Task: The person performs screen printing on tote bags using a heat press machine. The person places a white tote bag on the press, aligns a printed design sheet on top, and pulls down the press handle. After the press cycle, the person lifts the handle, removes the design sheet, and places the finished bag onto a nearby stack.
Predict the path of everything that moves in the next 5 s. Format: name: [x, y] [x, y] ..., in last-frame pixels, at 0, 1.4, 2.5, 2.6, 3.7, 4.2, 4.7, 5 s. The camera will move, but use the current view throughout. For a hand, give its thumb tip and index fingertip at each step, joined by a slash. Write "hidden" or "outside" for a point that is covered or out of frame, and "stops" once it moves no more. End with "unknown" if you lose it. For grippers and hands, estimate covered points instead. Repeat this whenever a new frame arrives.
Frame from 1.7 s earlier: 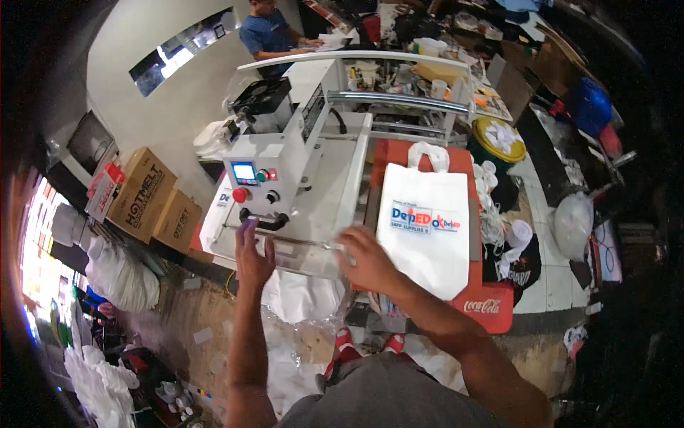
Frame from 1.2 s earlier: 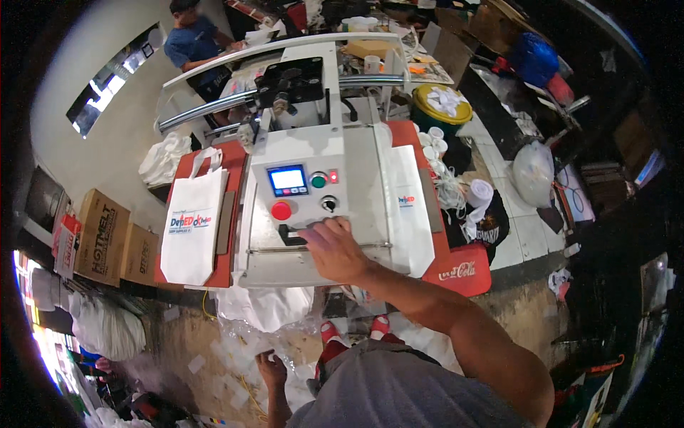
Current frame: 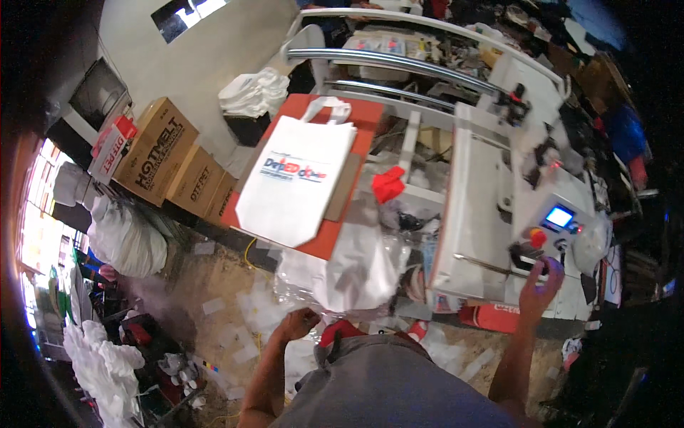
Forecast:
white tote bag: hidden [368, 264] [361, 269] [367, 269] [373, 267] [353, 287] [350, 315] [356, 318]
translucent transfer film: [292, 169] [200, 234] hidden hidden hidden hidden hidden hidden
left hand: [320, 316]/[317, 317] [206, 272]/[202, 274] [263, 359]/[259, 358] [263, 357]/[259, 356] [295, 337]/[293, 335] [300, 314]/[305, 319] [317, 315]/[314, 310] [336, 333]/[336, 325]
right hand: [537, 269]/[541, 264] [377, 267]/[392, 263] [380, 292]/[397, 292] [384, 293]/[400, 294] [392, 305]/[392, 308] [369, 330]/[371, 325] [363, 333]/[367, 332] [369, 345]/[377, 340]

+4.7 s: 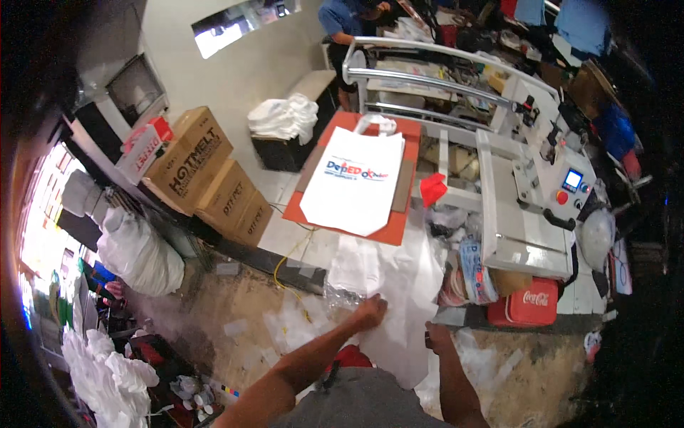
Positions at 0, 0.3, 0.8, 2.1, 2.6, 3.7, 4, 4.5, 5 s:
white tote bag: [404, 310] [410, 313] [405, 325] [307, 21] [358, 177] stops
left hand: [373, 312]/[369, 308] [403, 321]/[401, 313] [370, 302]/[368, 298] [240, 25]/[240, 1] [319, 186]/[321, 172] [350, 178]/[355, 162] [330, 167]/[329, 152] [319, 191]/[316, 174] [261, 244]/[258, 238]
right hand: [417, 328]/[420, 328] [418, 345]/[425, 339] [470, 301]/[477, 291] outside [395, 196]/[395, 192] [357, 179]/[366, 165] [374, 184]/[389, 170] [377, 185]/[393, 172] [454, 275]/[456, 274]

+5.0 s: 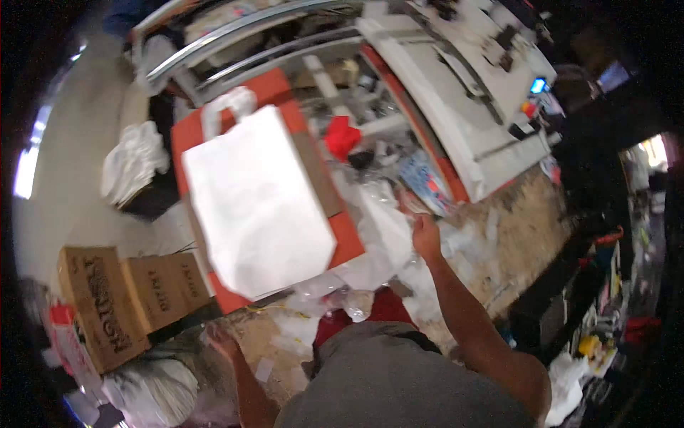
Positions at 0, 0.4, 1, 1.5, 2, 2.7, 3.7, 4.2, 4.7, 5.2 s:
DepEd logo transfer sheet: hidden hidden [429, 191] [436, 189] [428, 238] [253, 196] [248, 197] [249, 196] [247, 197] [235, 202]
left hand: [222, 323]/[214, 319] [321, 381]/[316, 381] [338, 353]/[332, 348] [324, 354]/[321, 352] [369, 326]/[362, 314] [227, 213]/[222, 208] [234, 231]/[219, 212] [230, 231]/[214, 214] [229, 232]/[214, 216] [209, 243]/[191, 229]
right hand: [417, 221]/[417, 217] [442, 206]/[445, 204] [445, 196]/[448, 193] [447, 196]/[450, 192] [438, 246]/[436, 242] [284, 190]/[281, 170] [280, 215]/[278, 190] [281, 215]/[282, 190] [282, 214]/[282, 190] [296, 199]/[298, 175]

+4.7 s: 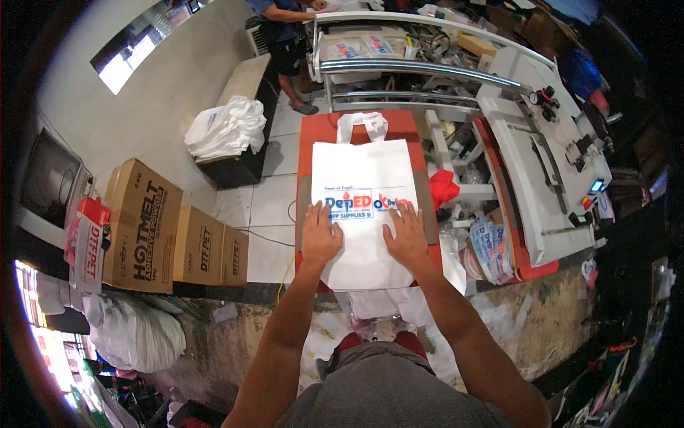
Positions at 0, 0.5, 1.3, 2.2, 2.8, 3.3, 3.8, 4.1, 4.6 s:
white heat press head with control panel: [549, 164] [549, 164] [537, 166] [398, 175] [347, 176] stops
translucent transfer film: hidden hidden hidden [538, 195] [538, 195] [538, 195] [538, 195] [527, 197] [543, 210]
left hand: [334, 225]/[326, 206] [313, 226]/[302, 208] [285, 353]/[284, 357] [359, 381]/[359, 384] [384, 410]/[384, 409] [389, 383]/[390, 384] [445, 365]/[438, 365] [445, 388]/[438, 389] [442, 370]/[439, 370]
right hand: [387, 228]/[394, 209] [410, 219]/[419, 201] [558, 218]/[565, 214] [421, 240]/[421, 233] [403, 252]/[397, 231] [538, 246]/[537, 243] [519, 186]/[515, 181] [507, 184]/[502, 181] [556, 215]/[556, 212]

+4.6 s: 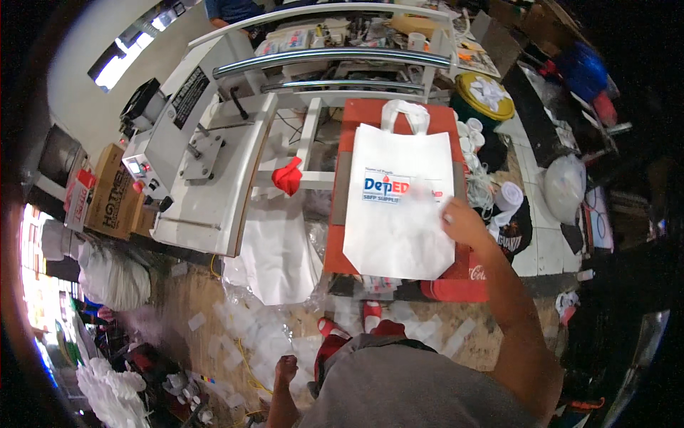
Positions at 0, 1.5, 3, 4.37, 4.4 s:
white tote bag: hidden [301, 257] [311, 346] [401, 202] [403, 202]
left hand: [298, 362]/[296, 360] [264, 377]/[263, 376] [276, 355]/[271, 350] [352, 215]/[351, 201] [352, 217]/[351, 203]
right hand: [445, 222]/[447, 218] [317, 276]/[334, 270] [350, 332]/[356, 321] [443, 235]/[442, 223] [443, 236]/[443, 224]

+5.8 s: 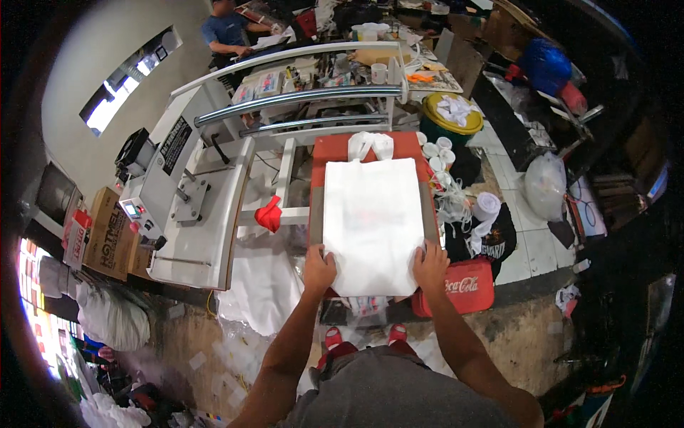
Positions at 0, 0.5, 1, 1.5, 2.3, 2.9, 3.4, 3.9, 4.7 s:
DepEd logo transfer sheet: hidden hidden hidden hidden [396, 329] [369, 215] stops
left hand: [330, 255]/[320, 246] [284, 283]/[285, 280] [290, 407]/[288, 408] [289, 378]/[288, 380] [382, 335]/[381, 314] [338, 208]/[330, 197] [350, 243]/[348, 224] [348, 244]/[347, 226] [337, 241]/[333, 223]
right hand: [419, 251]/[428, 242] [451, 278]/[450, 280] [391, 307]/[395, 308] [398, 303]/[403, 305] [410, 316]/[407, 312] [401, 224]/[406, 209] [394, 241]/[398, 223] [394, 242]/[399, 224] [399, 238]/[405, 221]

